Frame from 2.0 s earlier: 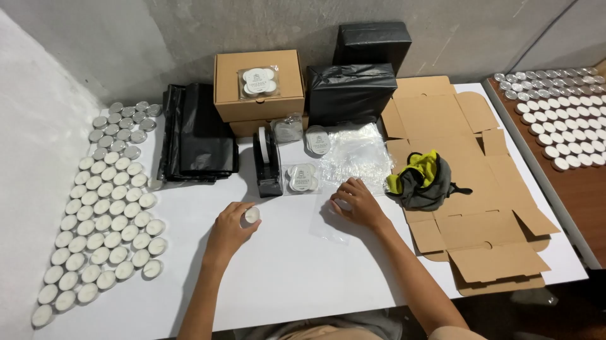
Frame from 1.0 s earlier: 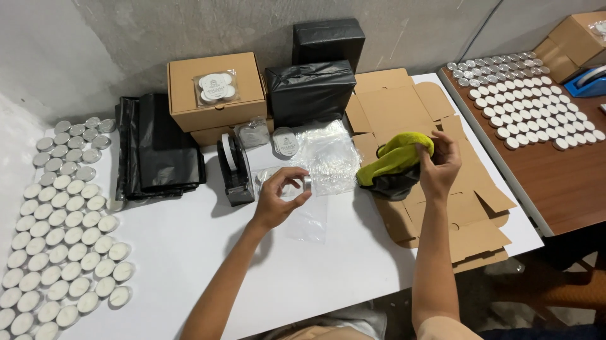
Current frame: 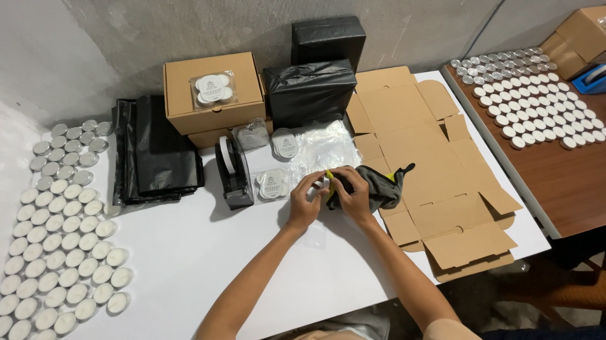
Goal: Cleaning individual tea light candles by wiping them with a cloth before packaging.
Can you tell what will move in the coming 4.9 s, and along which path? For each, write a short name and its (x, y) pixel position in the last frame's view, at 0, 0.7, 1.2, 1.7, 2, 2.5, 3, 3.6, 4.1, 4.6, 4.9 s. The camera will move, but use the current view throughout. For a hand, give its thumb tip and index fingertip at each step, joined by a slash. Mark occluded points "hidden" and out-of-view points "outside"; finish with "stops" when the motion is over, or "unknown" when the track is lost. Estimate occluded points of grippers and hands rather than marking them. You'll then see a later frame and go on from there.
right hand: (332, 176)/(329, 169) (329, 180)/(324, 178) (327, 184)/(319, 183) (330, 176)/(323, 171) (330, 178)/(325, 177) (327, 189)/(325, 184) (329, 184)/(326, 177) (335, 177)/(332, 176) (339, 174)/(333, 174) (339, 172)/(330, 173) (336, 178)/(331, 168)

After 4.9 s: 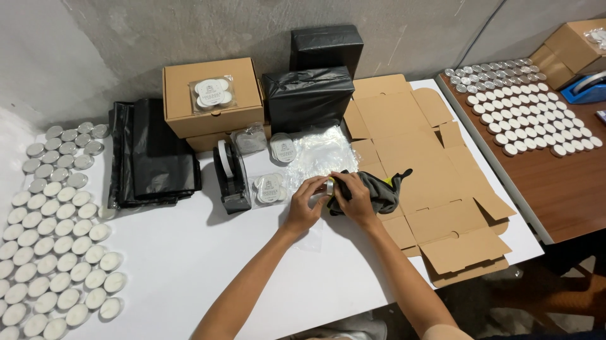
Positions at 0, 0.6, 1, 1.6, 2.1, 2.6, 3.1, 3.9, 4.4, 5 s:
right hand: (335, 182)/(330, 173) (331, 191)/(334, 186) (330, 186)/(329, 183) (330, 188)/(328, 180) (335, 183)/(332, 178) (333, 185)/(329, 182) (334, 186)/(331, 172) (333, 182)/(330, 175) stops

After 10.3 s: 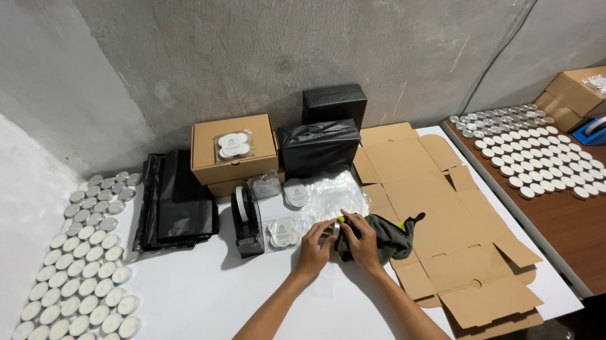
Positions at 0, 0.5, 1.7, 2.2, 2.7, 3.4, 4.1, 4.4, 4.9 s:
right hand: (343, 223)/(340, 212) (341, 225)/(336, 220) (337, 236)/(338, 218) (337, 231)/(340, 219) (343, 222)/(336, 218) (340, 231)/(333, 232) (340, 232)/(343, 218) (342, 232)/(346, 218) (342, 228)/(335, 224)

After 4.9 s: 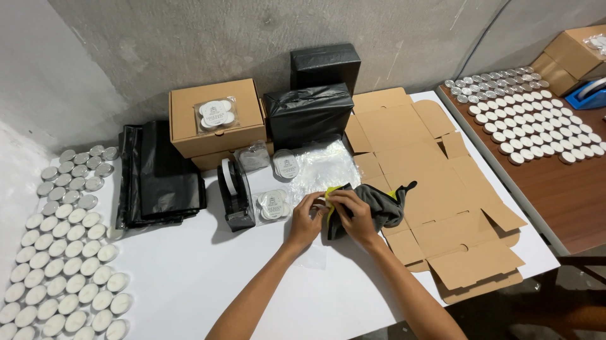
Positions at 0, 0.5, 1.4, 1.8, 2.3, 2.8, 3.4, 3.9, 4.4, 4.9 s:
right hand: (333, 199)/(326, 196) (328, 206)/(329, 192) (329, 204)/(331, 189) (337, 198)/(332, 184) (335, 199)/(327, 193) (327, 207)/(323, 202) (333, 202)/(333, 197) (336, 198)/(331, 194) (332, 199)/(324, 197) (330, 204)/(327, 203)

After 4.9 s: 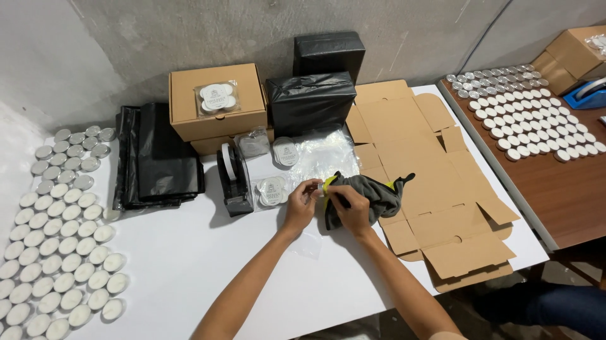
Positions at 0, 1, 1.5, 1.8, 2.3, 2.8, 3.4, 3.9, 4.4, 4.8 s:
tea light candle in metal cup: (320, 191) (319, 189) (321, 186) (323, 186) (322, 189) (325, 191) (327, 192) (323, 191) (322, 206) (319, 209)
left hand: (320, 188)/(321, 180) (325, 197)/(321, 176) (324, 191)/(319, 177) (326, 190)/(322, 178) (329, 194)/(324, 181) (332, 197)/(328, 182) (334, 200)/(326, 184) (326, 192)/(322, 180) (284, 189)/(298, 191) (303, 190)/(305, 195)
right hand: (330, 191)/(327, 189) (328, 197)/(322, 196) (328, 192)/(330, 181) (331, 192)/(331, 184) (331, 193)/(333, 182) (333, 189)/(336, 180) (338, 189)/(334, 188) (326, 199)/(329, 183) (322, 221)/(325, 212) (323, 221)/(320, 213)

